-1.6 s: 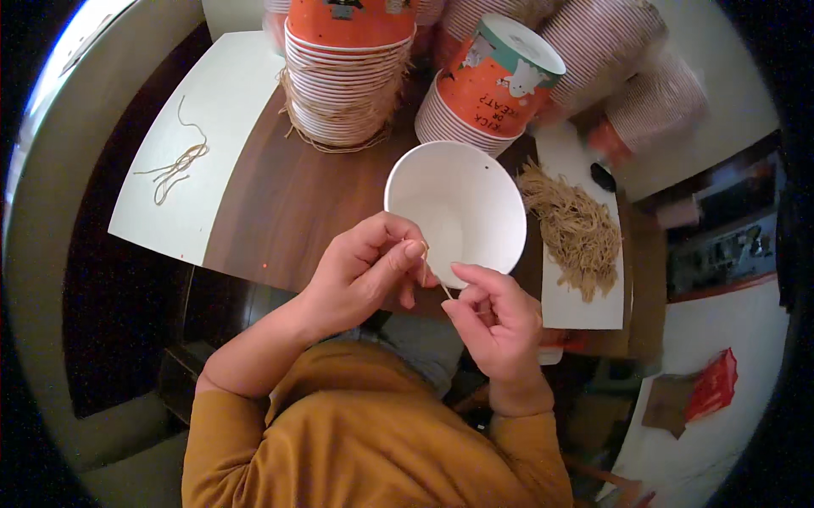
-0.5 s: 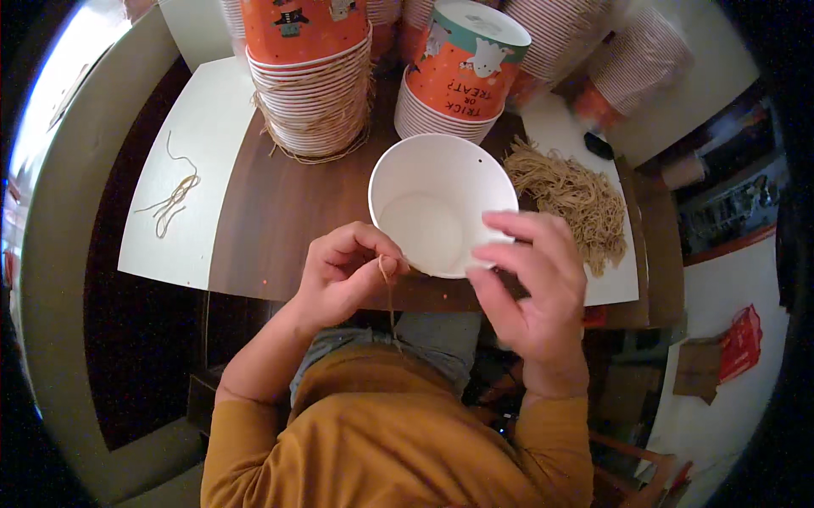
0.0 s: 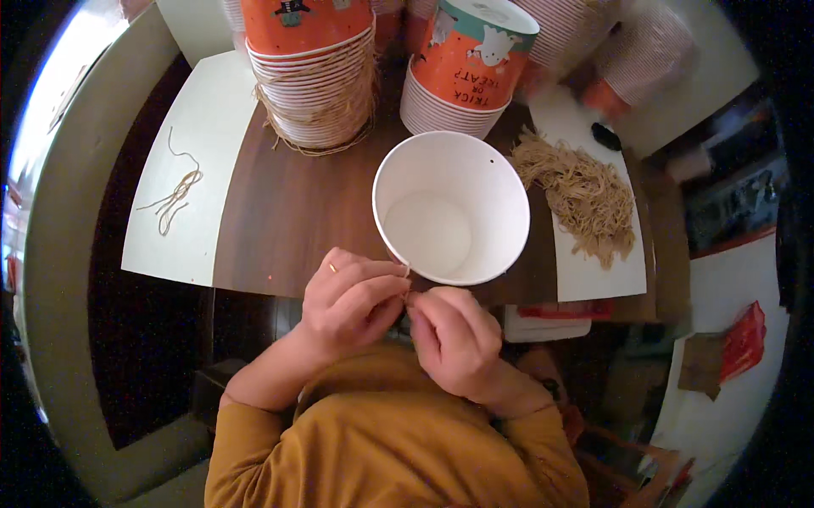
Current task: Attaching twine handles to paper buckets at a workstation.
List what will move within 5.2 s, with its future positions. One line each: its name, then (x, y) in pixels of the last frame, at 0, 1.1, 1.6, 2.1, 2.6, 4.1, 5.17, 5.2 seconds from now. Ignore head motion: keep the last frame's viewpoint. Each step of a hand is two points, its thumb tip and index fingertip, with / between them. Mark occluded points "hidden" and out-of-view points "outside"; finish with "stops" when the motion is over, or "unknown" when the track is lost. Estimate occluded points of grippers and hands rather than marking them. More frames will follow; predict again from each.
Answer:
paper bucket with white interior: (450, 208) (420, 185) (379, 170) (353, 160) (339, 161) (318, 171) (356, 173) (353, 175)
piece of twine: (407, 282) (388, 257) (364, 246) (351, 239) (354, 243) (347, 252) (355, 264) (357, 264)
left hand: (394, 286)/(396, 283) (367, 262)/(360, 250) (360, 249)/(350, 241) (351, 245)/(337, 236) (340, 247)/(338, 244) (338, 271)/(334, 268) (321, 305)/(341, 291) (316, 302)/(337, 283)
right hand: (416, 307)/(417, 294) (404, 271)/(413, 259) (384, 256)/(380, 241) (366, 243)/(351, 234) (369, 241)/(357, 236) (360, 227)/(360, 233) (373, 252)/(371, 243) (380, 251)/(377, 243)

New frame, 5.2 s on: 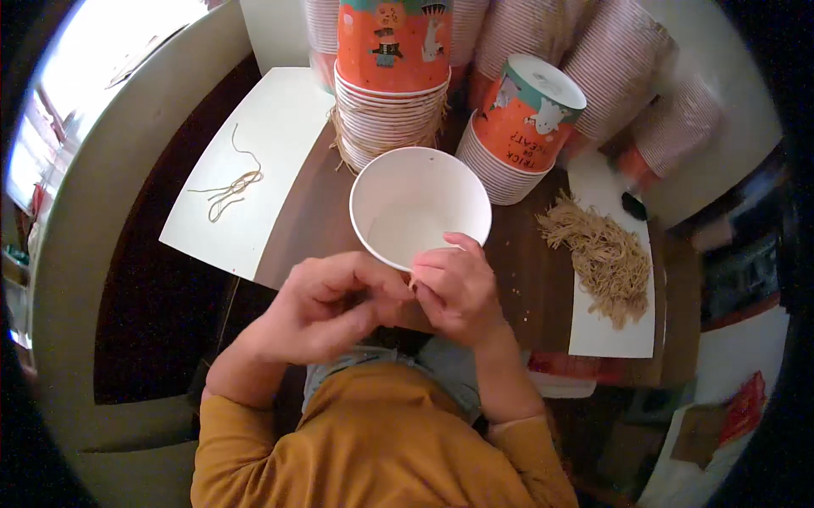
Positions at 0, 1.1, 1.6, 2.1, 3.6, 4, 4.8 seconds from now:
paper bucket with white interior: (420, 210) (443, 210) (436, 206) (436, 206) (484, 260) stops
piece of twine: (412, 284) (494, 205) (423, 207) (415, 209) (447, 244) (439, 241) (430, 243)
left hand: (377, 307)/(401, 294) (370, 227)/(386, 210) (398, 212)/(409, 197) (401, 211)/(419, 172) (412, 263)/(418, 231) (403, 255)/(415, 237) (407, 251)/(416, 233)
right hand: (427, 279)/(428, 271) (498, 183)/(502, 153) (408, 225)/(402, 182) (417, 213)/(409, 207) (461, 241)/(459, 243) (447, 239)/(444, 240) (438, 236)/(436, 242)

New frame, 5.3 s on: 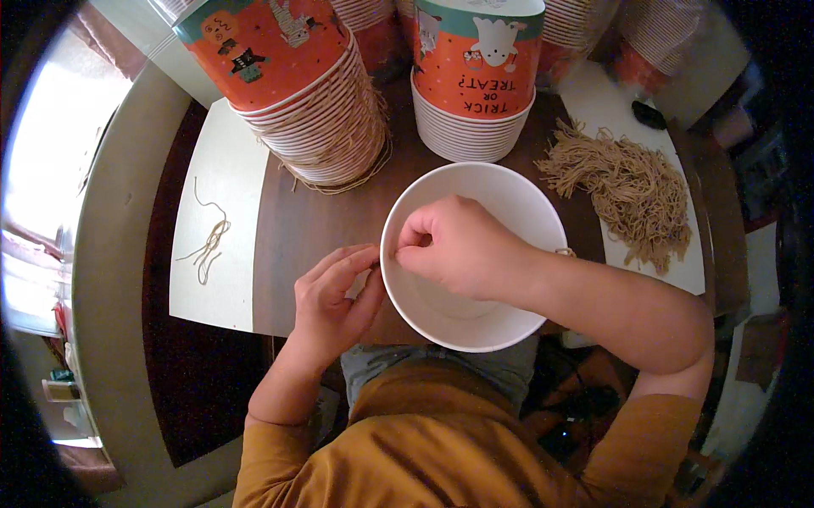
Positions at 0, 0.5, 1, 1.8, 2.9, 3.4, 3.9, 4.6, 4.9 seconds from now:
paper bucket with white interior: (473, 258) (475, 255) (477, 260) (474, 255) (441, 223) (450, 224) (426, 244) (422, 258) (443, 245)
piece of twine: (394, 258) (393, 259) (398, 268) (399, 269) (414, 280) (419, 272) (416, 307) (370, 300) (400, 299)
left hand: (380, 269)/(378, 250) (380, 268)/(381, 254) (391, 279)/(384, 268) (382, 284)/(384, 260) (400, 297)/(394, 281) (410, 287)/(401, 272) (355, 301)/(377, 305) (383, 321)/(390, 309) (384, 321)/(393, 310)
right hand: (403, 253)/(411, 256) (406, 256)/(406, 253) (413, 273)/(415, 272) (417, 270)/(417, 266) (432, 300)/(437, 285) (435, 302)/(448, 287) (449, 320)/(456, 293) (408, 252)/(401, 233) (421, 319)/(413, 286)

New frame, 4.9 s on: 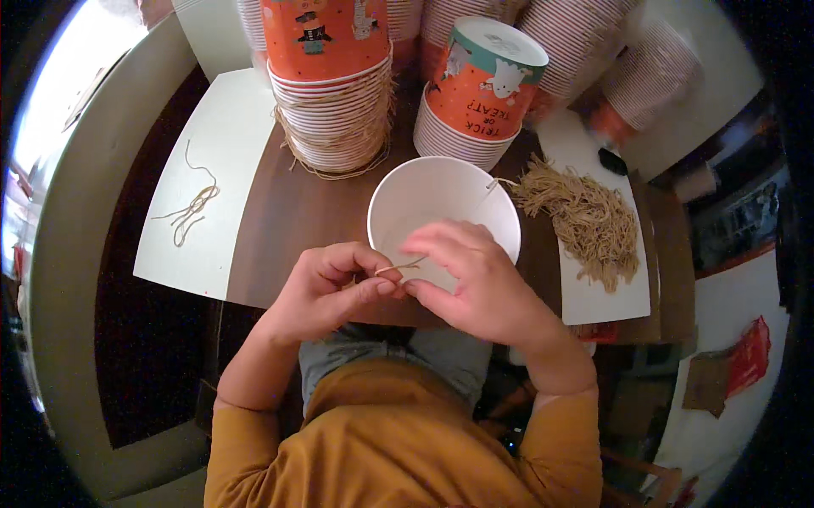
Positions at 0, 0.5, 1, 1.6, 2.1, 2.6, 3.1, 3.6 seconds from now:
paper bucket with white interior: (444, 224) (445, 230) (432, 245) (374, 203) (323, 198) (317, 198) (312, 201) (310, 195)
piece of twine: (399, 267) (394, 273) (400, 314) (366, 273) (335, 267) (326, 265) (328, 269) (321, 265)
left hand: (383, 285)/(391, 277) (382, 287)/(391, 283) (379, 306)/(380, 292) (362, 283)/(357, 279) (336, 277)/(329, 273) (330, 281)/(325, 274) (331, 282)/(326, 276) (320, 276)/(313, 270)
right hand: (416, 286)/(414, 254) (403, 304)/(411, 274) (416, 333)/(416, 320) (380, 284)/(382, 271) (352, 266)/(340, 264) (342, 271)/(332, 269) (350, 269)/(337, 268) (348, 267)/(349, 261)

